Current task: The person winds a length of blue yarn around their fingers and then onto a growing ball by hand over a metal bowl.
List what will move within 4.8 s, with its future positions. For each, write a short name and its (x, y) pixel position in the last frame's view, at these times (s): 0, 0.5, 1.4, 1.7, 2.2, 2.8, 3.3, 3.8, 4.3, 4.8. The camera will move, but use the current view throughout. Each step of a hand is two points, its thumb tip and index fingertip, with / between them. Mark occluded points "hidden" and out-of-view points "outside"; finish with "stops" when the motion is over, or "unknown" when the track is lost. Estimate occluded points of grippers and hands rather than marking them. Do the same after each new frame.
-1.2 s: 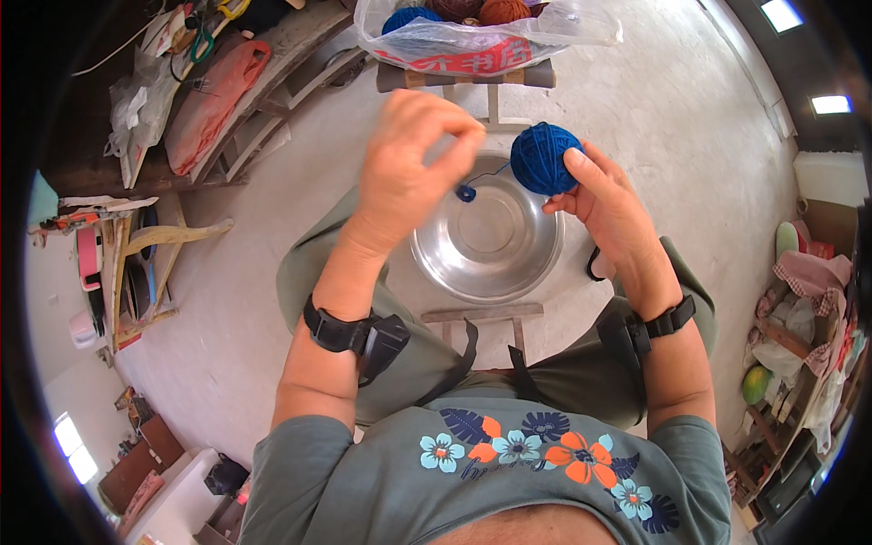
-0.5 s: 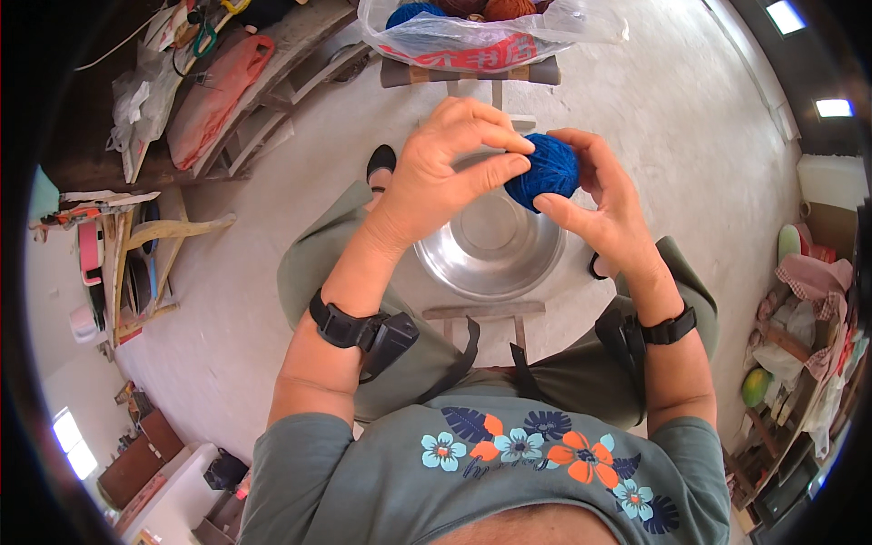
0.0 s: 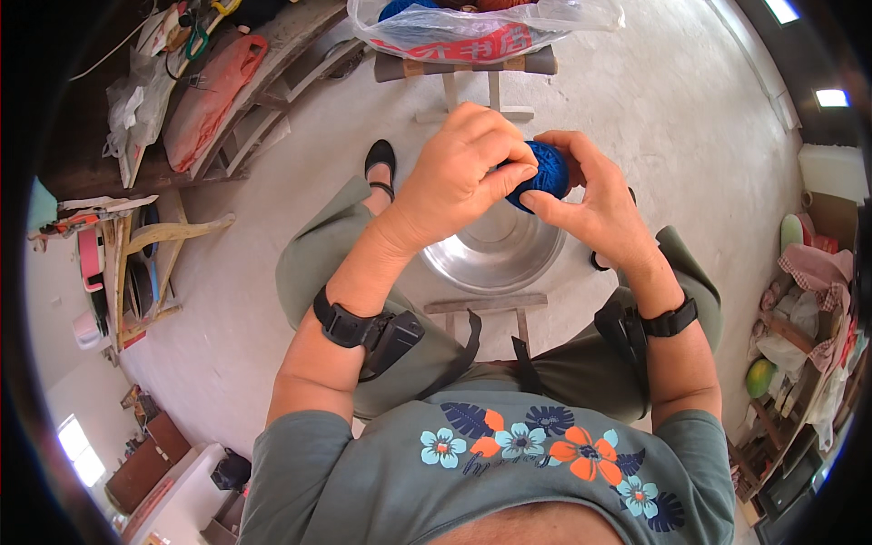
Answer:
large blue yarn ball: (540, 176) (536, 174) (541, 182) (552, 184) (538, 199) (545, 177) (557, 146) (569, 154) (550, 199) (544, 197)
small blue yarn clump: (465, 184) (465, 184) (465, 184) (465, 184) (480, 205) (459, 224) (476, 214) (490, 206) (480, 205) (495, 232)
left hand: (524, 173)/(527, 162) (341, 67)/(348, 62) (508, 164)/(512, 155) (505, 145)/(507, 156) (506, 174)/(507, 183) (511, 184)/(512, 198) (535, 224)/(531, 229) (521, 153)/(523, 165) (514, 149)/(514, 162) (515, 174)/(514, 184)
right hand: (529, 197)/(542, 146) (544, 198)/(541, 141) (548, 191)/(536, 151) (583, 198)/(547, 139) (548, 200)/(530, 151) (547, 184)/(547, 134) (567, 164)/(573, 107) (602, 169)/(559, 122) (568, 193)/(533, 155) (552, 184)/(536, 156)

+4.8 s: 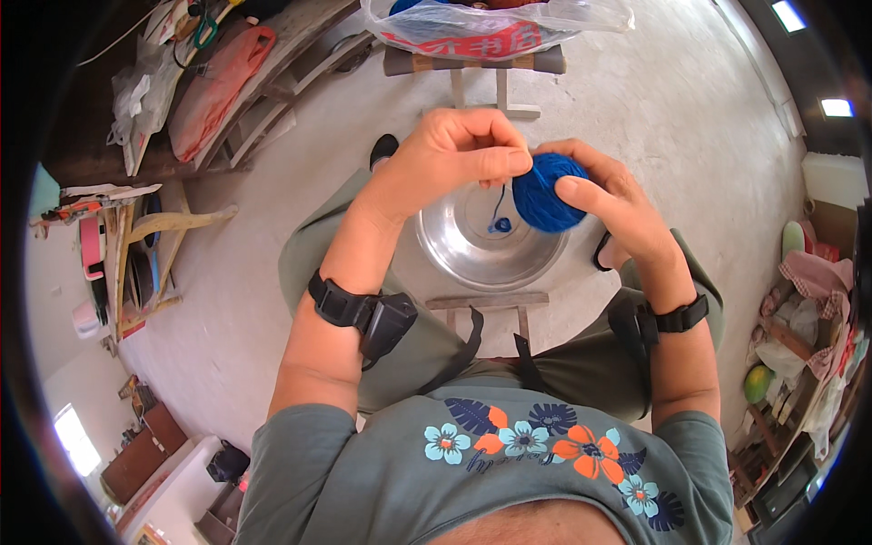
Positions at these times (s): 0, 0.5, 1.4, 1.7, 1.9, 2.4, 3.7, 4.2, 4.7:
large blue yarn ball: (550, 192) (558, 147) (560, 209) (586, 120) (557, 164) (588, 114) (622, 145) (661, 110) (552, 175)
small blue yarn clump: (501, 225) (506, 230) (513, 238) hidden hidden hidden (508, 195) (510, 197) (519, 206)
left hand: (523, 168)/(522, 178) (538, 213)/(539, 219) (522, 147)/(523, 159) (540, 185)/(551, 192) (527, 172)/(530, 181) (540, 186)/(546, 197) (535, 161)/(544, 180) (536, 155)/(548, 186) (531, 184)/(531, 195)
right hand: (559, 179)/(544, 152) (557, 168)/(569, 118) (576, 180)/(537, 178) (625, 128)/(592, 96) (561, 162)/(559, 131) (612, 123)/(591, 90) (673, 117)/(593, 110) (711, 109)/(639, 79) (546, 173)/(549, 147)

